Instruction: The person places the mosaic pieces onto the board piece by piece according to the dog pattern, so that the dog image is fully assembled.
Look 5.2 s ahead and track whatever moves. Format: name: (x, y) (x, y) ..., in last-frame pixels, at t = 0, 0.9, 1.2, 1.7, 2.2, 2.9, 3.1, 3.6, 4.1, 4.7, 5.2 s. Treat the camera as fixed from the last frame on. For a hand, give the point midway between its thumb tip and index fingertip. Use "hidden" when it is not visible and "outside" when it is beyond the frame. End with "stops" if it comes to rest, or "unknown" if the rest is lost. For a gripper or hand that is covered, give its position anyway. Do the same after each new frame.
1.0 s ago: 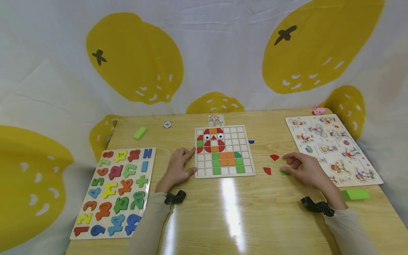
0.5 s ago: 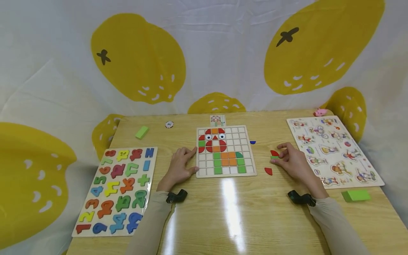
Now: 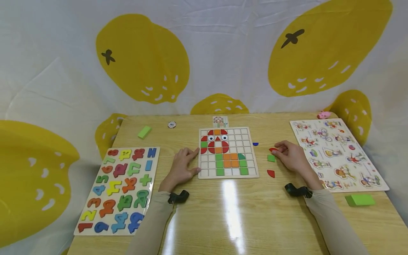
green square mosaic piece: (272, 158) (272, 158) (272, 158) (272, 158) (271, 160) (234, 140) (232, 143) stops
red quarter-circle mosaic piece: (273, 149) (233, 134) (230, 137) stops
red quarter-circle mosaic piece: (271, 174) (271, 174) (271, 174) (271, 174) (271, 174) hidden hidden hidden (272, 174) (258, 151) (233, 149)
right hand: (275, 150) (235, 134) (232, 138) (250, 138) (274, 162) (235, 142) (232, 144) (241, 144) (272, 177) (259, 154) (234, 148)

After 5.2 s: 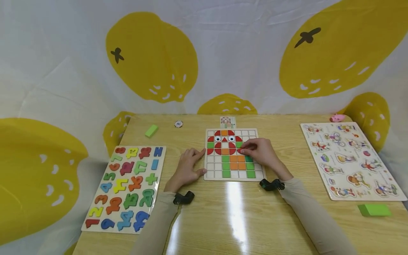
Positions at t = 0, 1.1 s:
right hand: (241, 150) (267, 146)

